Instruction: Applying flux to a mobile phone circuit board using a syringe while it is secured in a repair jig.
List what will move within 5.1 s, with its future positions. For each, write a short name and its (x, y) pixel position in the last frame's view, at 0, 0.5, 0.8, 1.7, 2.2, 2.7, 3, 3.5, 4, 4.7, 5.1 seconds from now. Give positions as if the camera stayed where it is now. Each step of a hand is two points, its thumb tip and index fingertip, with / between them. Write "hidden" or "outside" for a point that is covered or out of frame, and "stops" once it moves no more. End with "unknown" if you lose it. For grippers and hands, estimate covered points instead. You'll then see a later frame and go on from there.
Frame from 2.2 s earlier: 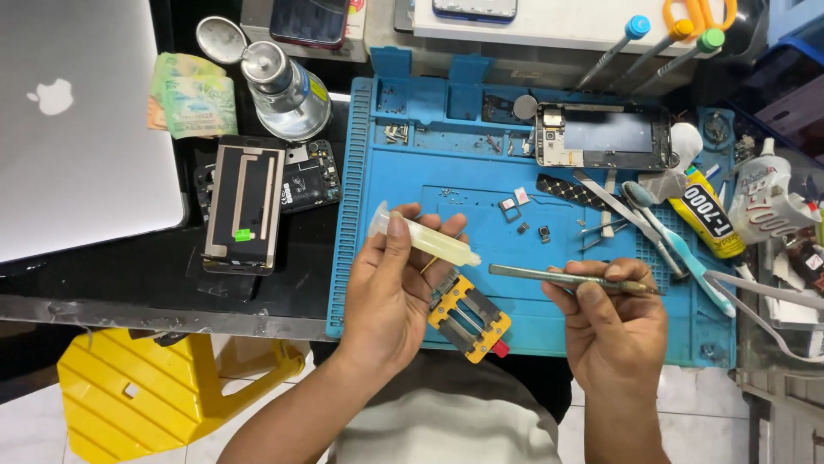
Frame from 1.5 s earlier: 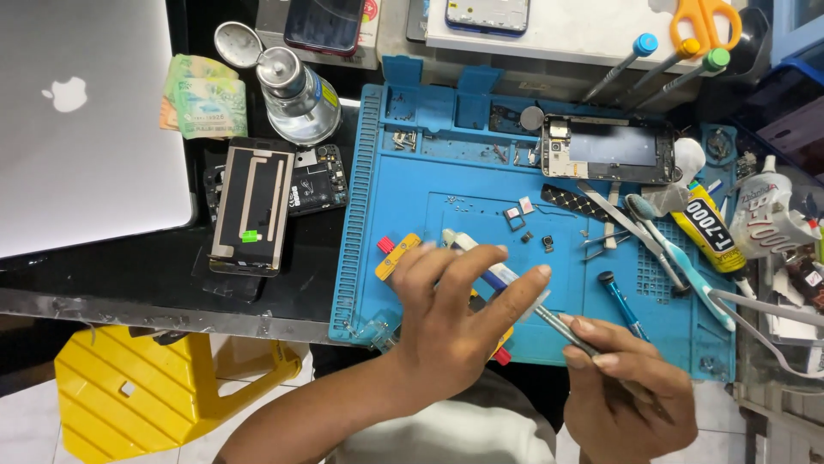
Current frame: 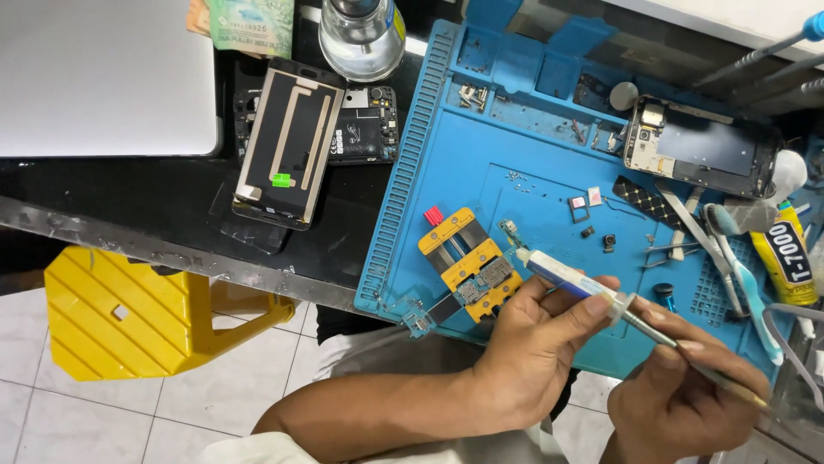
flux syringe with blue label: (574, 282) (569, 266) (568, 263) (569, 261) (568, 259) (565, 257) (565, 258) (568, 255) (562, 252) (561, 253) (564, 237)
metal craft knife: (686, 356) (677, 347) (676, 345) (681, 335) (687, 328) (688, 327) (689, 326) (689, 326) (683, 319) (685, 318) (699, 281)
left hand: (599, 301)/(592, 280) (596, 283)/(598, 276) (597, 281)/(600, 273) (602, 278)/(601, 271) (603, 275)/(602, 269) (604, 273)/(598, 268) (604, 272)/(595, 269) (604, 270)/(595, 269) (595, 269)/(593, 264) (590, 268)/(593, 261) (595, 249)/(602, 239)
right hand: (666, 344)/(686, 350) (654, 326)/(677, 332) (650, 321)/(673, 327) (655, 316)/(681, 324) (661, 303)/(681, 313) (660, 297)/(678, 309) (663, 297)/(681, 309) (664, 297)/(687, 312) (658, 287)/(678, 304) (658, 281)/(678, 301) (674, 257)/(684, 266)

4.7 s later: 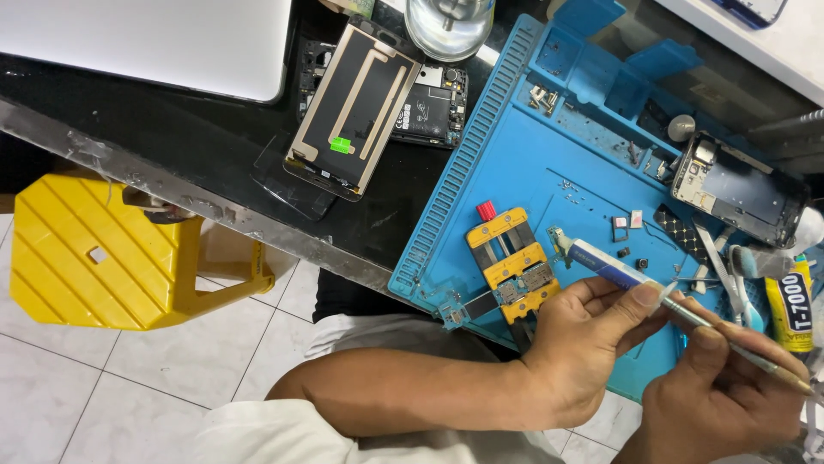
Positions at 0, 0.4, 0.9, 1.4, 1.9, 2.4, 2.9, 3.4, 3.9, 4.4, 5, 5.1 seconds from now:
flux syringe with blue label: (617, 269) (623, 254) (618, 244) (616, 237) (622, 240) (634, 243) (621, 222) (616, 220) (613, 218) (612, 225) (619, 237) (617, 242)
metal craft knife: (739, 351) (761, 318) (767, 261) (771, 251) (775, 249) (793, 213) (768, 164) (756, 164) (751, 166) (747, 177) (744, 201) (749, 208)
left hand: (650, 288)/(646, 282) (659, 271)/(660, 263) (656, 246)/(655, 249) (651, 234)/(655, 241) (655, 240)/(658, 244) (641, 276)/(645, 283) (625, 250)/(630, 219) (632, 242)/(647, 209) (625, 240)/(649, 196) (627, 252)/(635, 222) (633, 263)/(642, 234) (623, 262)/(638, 223)
right hand: (716, 311)/(732, 334) (739, 291)/(748, 301) (749, 245)/(752, 245) (740, 240)/(754, 240) (739, 236)/(759, 240) (757, 201)/(769, 207) (699, 167)/(725, 165) (688, 169)/(720, 165) (685, 171)/(713, 167) (677, 184)/(708, 178) (691, 208)/(719, 197) (695, 209)/(717, 199)

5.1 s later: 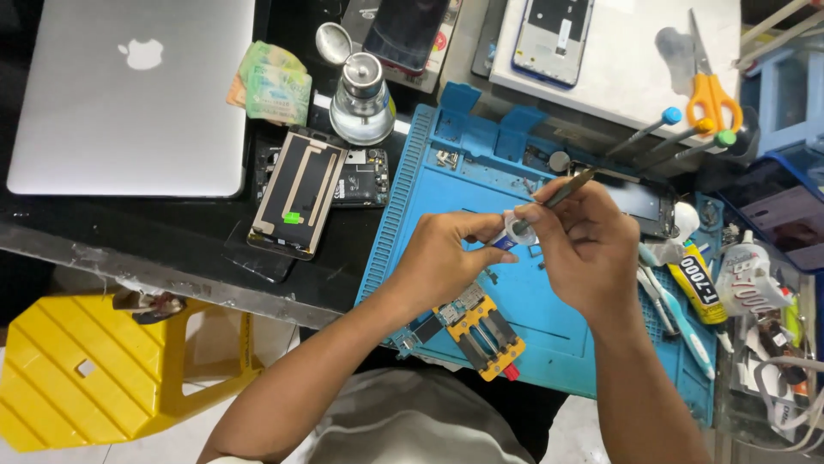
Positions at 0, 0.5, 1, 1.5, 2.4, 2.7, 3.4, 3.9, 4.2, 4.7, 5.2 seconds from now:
metal craft knife: (560, 195) (565, 185) (569, 174) (561, 180) (558, 181) (556, 180) (568, 192) (561, 194) (571, 203) (583, 199) (587, 188)
left hand: (510, 257)/(513, 225) (514, 255)/(517, 221) (516, 250)/(518, 215) (509, 253)/(507, 222) (516, 253)/(503, 221) (511, 252)/(500, 222) (519, 258)/(509, 227) (513, 261)/(504, 232) (519, 265)/(513, 233) (526, 258)/(529, 230) (527, 254)/(517, 243)
right hand: (530, 203)/(539, 193) (537, 195)/(542, 185) (541, 181)/(547, 169) (530, 190)/(536, 181) (528, 190)/(535, 181) (526, 189)/(532, 179) (535, 207)/(543, 198) (529, 202)/(538, 193) (535, 211)/(545, 202) (550, 204)/(564, 198) (549, 201)/(565, 194)

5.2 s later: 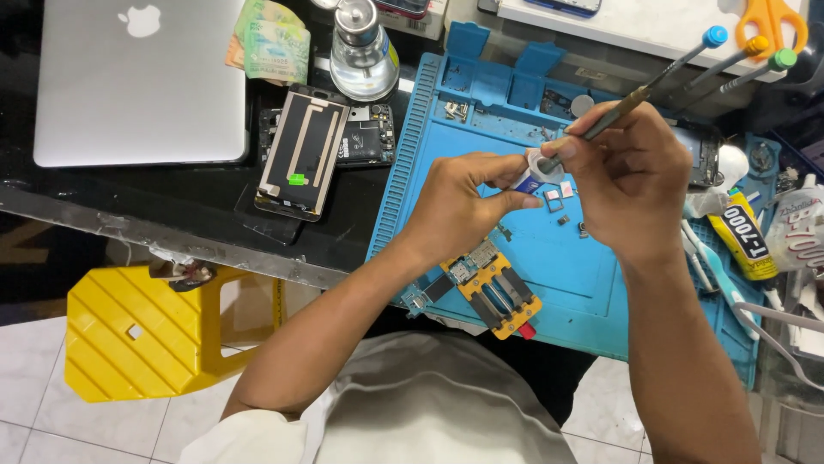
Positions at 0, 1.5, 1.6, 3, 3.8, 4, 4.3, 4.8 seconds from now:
flux syringe with blue label: (524, 187) (519, 190) (516, 191) (530, 149) (491, 142) (491, 144) (482, 142) (482, 135)
metal craft knife: (603, 122) (581, 127) (579, 126) (718, 118) (614, 243) (622, 192) (540, 128) (521, 126)
left hand: (537, 205)/(526, 192) (534, 210)/(529, 179) (533, 210)/(525, 182) (542, 166)/(543, 145) (479, 145)/(495, 131) (475, 148)/(491, 133) (470, 153)/(484, 125) (470, 157)/(476, 134)
right hand: (559, 141)/(578, 133) (545, 144)/(562, 131) (542, 145)/(558, 131) (706, 109)/(702, 100) (606, 263)/(613, 231) (614, 210)/(617, 175) (550, 139)/(544, 118) (530, 131)/(522, 116)

